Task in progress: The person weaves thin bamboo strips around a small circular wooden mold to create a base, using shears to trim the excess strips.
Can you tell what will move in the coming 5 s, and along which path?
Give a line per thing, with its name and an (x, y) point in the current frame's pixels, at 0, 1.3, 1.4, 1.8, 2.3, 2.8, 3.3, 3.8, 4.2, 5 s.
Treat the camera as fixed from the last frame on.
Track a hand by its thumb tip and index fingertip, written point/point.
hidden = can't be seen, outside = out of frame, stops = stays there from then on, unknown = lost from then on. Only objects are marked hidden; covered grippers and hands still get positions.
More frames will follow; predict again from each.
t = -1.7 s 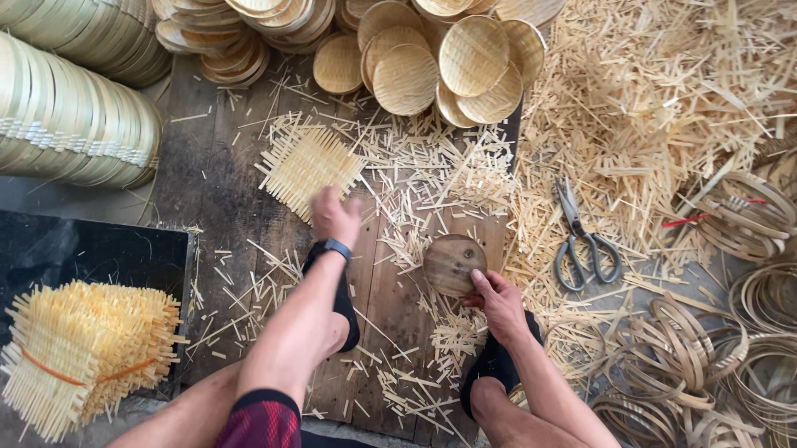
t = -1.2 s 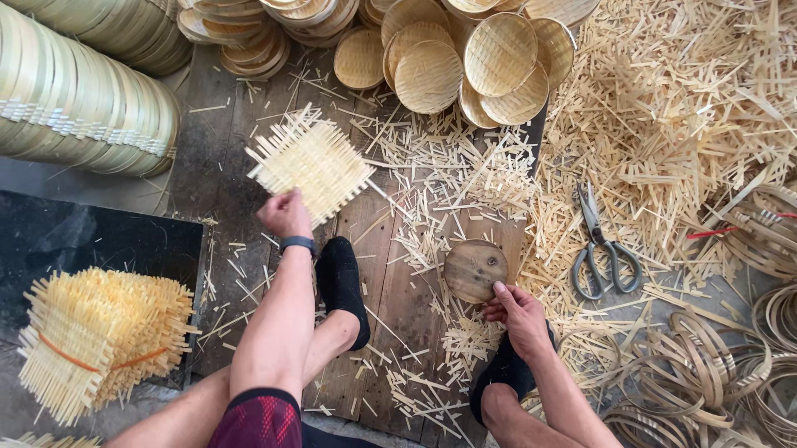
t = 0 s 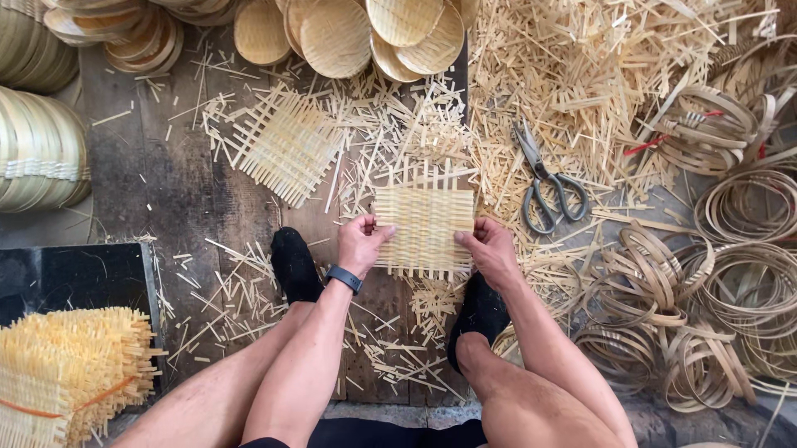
thin bamboo ring: hidden (502, 220) (493, 225) (478, 262) (473, 297) (419, 191) (437, 233) (434, 245) (432, 223) (435, 222)
left hand: (393, 230)/(387, 223) (454, 217)/(451, 202) (458, 215)/(468, 205) (463, 233)/(474, 218) (431, 184)/(455, 228) (383, 161)/(416, 185) (399, 190)/(407, 204) (416, 200)/(397, 215) (401, 207)/(397, 201) (406, 215)/(399, 209)
right hand: (456, 235)/(460, 228) (546, 212)/(550, 220) (528, 220)/(536, 225) (501, 250)/(510, 218) (448, 242)/(443, 213) (448, 230)/(458, 228) (477, 187)/(472, 216) (457, 199)/(480, 225) (463, 214)/(468, 209) (465, 217)/(470, 213)

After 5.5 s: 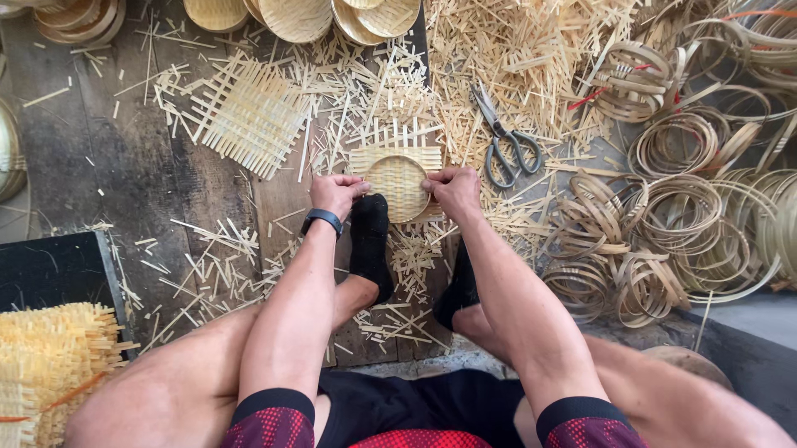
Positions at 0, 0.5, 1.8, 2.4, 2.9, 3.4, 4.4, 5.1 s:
woven bamboo mat: (396, 180) (397, 185) (409, 159) (441, 198) (446, 148) (447, 132) (422, 101) hidden
round wooden mold: hidden hidden hidden (399, 189) (396, 160) (398, 156) (415, 154) (421, 159)
metal shears: (501, 134) (501, 134) (501, 134) (499, 135) (532, 203) (525, 131) (472, 154) (474, 151)
thin bamboo ring: (396, 188) (398, 192) (396, 170) hidden hidden hidden hidden hidden
left hand: (367, 185)/(362, 182) (373, 184)/(369, 177) (394, 157)/(391, 141) (389, 210)/(399, 176) (394, 177)/(391, 142) (404, 168)/(383, 142) (426, 168)/(401, 140) (436, 166)/(408, 147)
right hand: (425, 184)/(430, 179) (426, 179)/(433, 181) (503, 112)/(513, 118) (506, 180)/(523, 156) (535, 235)/(548, 227) (512, 144)/(526, 155) (494, 166)/(507, 164) (489, 167)/(509, 156)

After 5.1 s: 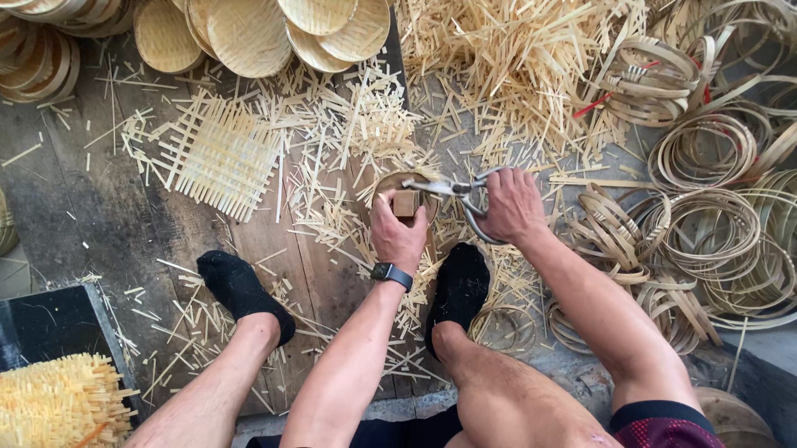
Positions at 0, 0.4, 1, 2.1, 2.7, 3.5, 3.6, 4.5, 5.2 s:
round wooden mold: (405, 202) (404, 207) (403, 204) (405, 206) (411, 210) (415, 217) (415, 220) (401, 215) (424, 242)
metal shears: (461, 190) (463, 189) (474, 187) (474, 191) (508, 166) stops
left hand: (421, 208)/(390, 191) (418, 216)/(403, 192) (414, 224)/(409, 195) (405, 218)/(400, 190) (411, 211)/(388, 190) (392, 205)/(384, 197) (393, 205)/(389, 194) (386, 231)/(391, 230) (417, 232)/(418, 216)
right hand: (480, 202)/(501, 188) (483, 202)/(503, 186) (501, 190)/(514, 191) (481, 209)/(509, 184) (504, 202)/(533, 176) (440, 205)/(447, 194) (442, 207)/(442, 198) (429, 218)/(434, 220) (440, 227)/(432, 218)

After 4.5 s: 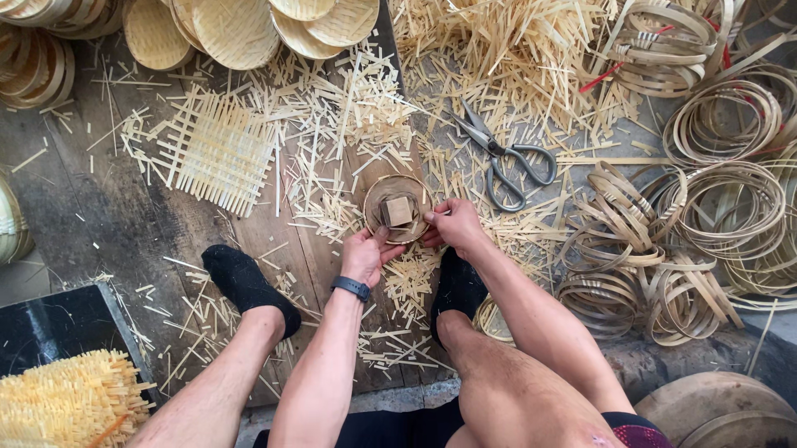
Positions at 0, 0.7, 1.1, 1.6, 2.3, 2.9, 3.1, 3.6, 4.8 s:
woven bamboo mat: hidden hidden (404, 199) (386, 227) hidden hidden hidden hidden hidden
woven bamboo mat: (220, 151) (220, 151) (220, 151) (220, 151) (220, 151) (211, 148) (189, 148) (369, 195) (382, 202)
round wooden mold: (397, 209) (415, 235) (416, 223) (437, 210) (396, 213) (387, 203) (383, 200) hidden hidden
thin bamboo ring: (397, 210) (415, 218) (404, 200) (386, 227) hidden hidden hidden hidden hidden
left hand: (384, 226)/(390, 226) (409, 226)/(410, 210) (389, 204)/(390, 191) (363, 190)/(363, 195) (374, 199)/(368, 192) (250, 181)/(249, 181) (239, 184)/(242, 185) (354, 220)/(335, 205) (332, 199)/(302, 184)
right hand: (426, 212)/(431, 214) (432, 220)/(424, 211) (407, 234)/(427, 213) (454, 209)/(442, 215) (418, 207)/(410, 207) (419, 206)/(415, 218) (438, 187)/(424, 195) (421, 199)/(427, 191) (654, 185)/(659, 190)

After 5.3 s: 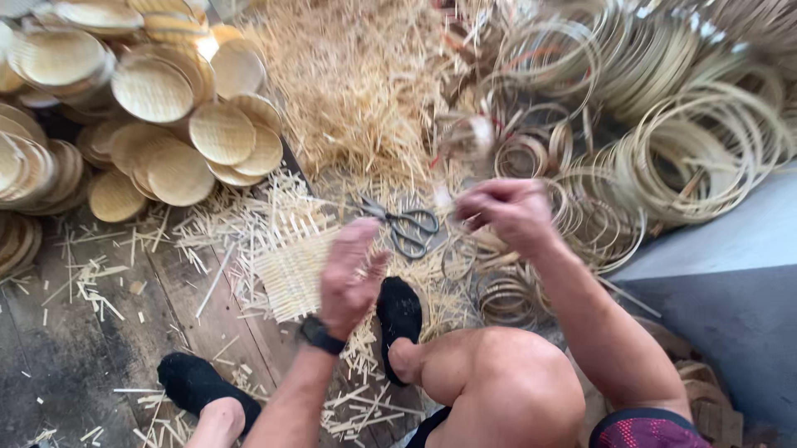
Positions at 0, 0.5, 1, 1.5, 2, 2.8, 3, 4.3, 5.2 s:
thin bamboo ring: (451, 218) (382, 295) (355, 324) (310, 271) (316, 271) (328, 271) stops
left hand: (371, 253)/(361, 228) (317, 254)/(343, 259) (254, 247)/(296, 292) (246, 246)/(260, 258) (280, 245)/(279, 262) (302, 278)/(294, 275) (302, 276)/(293, 273) (308, 273)/(302, 271) (320, 240)/(319, 242)
right hand: (473, 198)/(465, 200) (356, 261)/(354, 252) (311, 299)/(306, 285) (331, 216)/(325, 238) (328, 228)/(353, 248) (354, 252)/(354, 247) (354, 251)/(354, 246) (359, 254)/(363, 251) (345, 250)/(353, 255)

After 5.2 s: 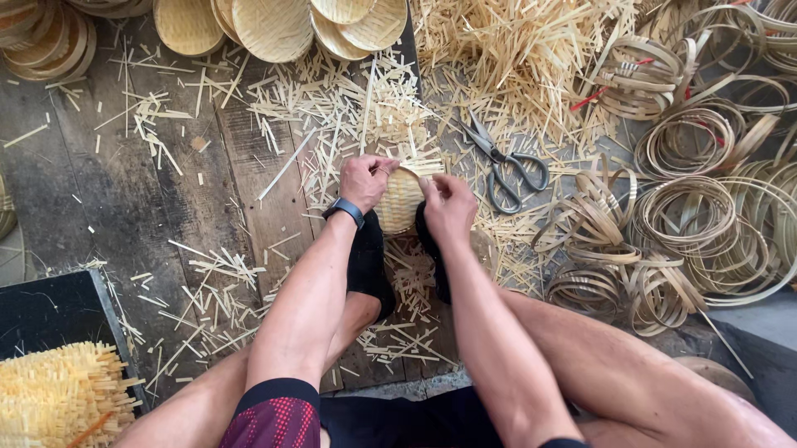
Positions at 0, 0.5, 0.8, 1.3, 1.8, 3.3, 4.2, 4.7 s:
woven bamboo mat: (400, 197) (410, 198) (432, 169) (447, 191) (444, 161) hidden hidden hidden
round wooden mold: hidden hidden hidden (395, 193) (394, 168) (412, 184) stops
metal shears: (498, 157) (498, 157) (498, 157) (493, 163) (498, 201) (461, 176) (470, 189) (461, 176)
thin bamboo ring: (400, 199) (400, 200) (408, 168) hidden hidden hidden hidden hidden
left hand: (395, 163)/(391, 164) (401, 172)/(397, 162) (395, 185)/(396, 181) (408, 208)/(395, 178) (404, 178)/(385, 149) (413, 196)/(411, 168) (414, 189)/(389, 165) (416, 197)/(398, 166)
right hand: (424, 185)/(427, 192) (444, 162)/(455, 170) (566, 148)/(582, 145) (499, 200)/(518, 176) (488, 221)/(511, 211) (480, 185)/(498, 171) (479, 197)/(484, 196) (490, 184)/(497, 178)

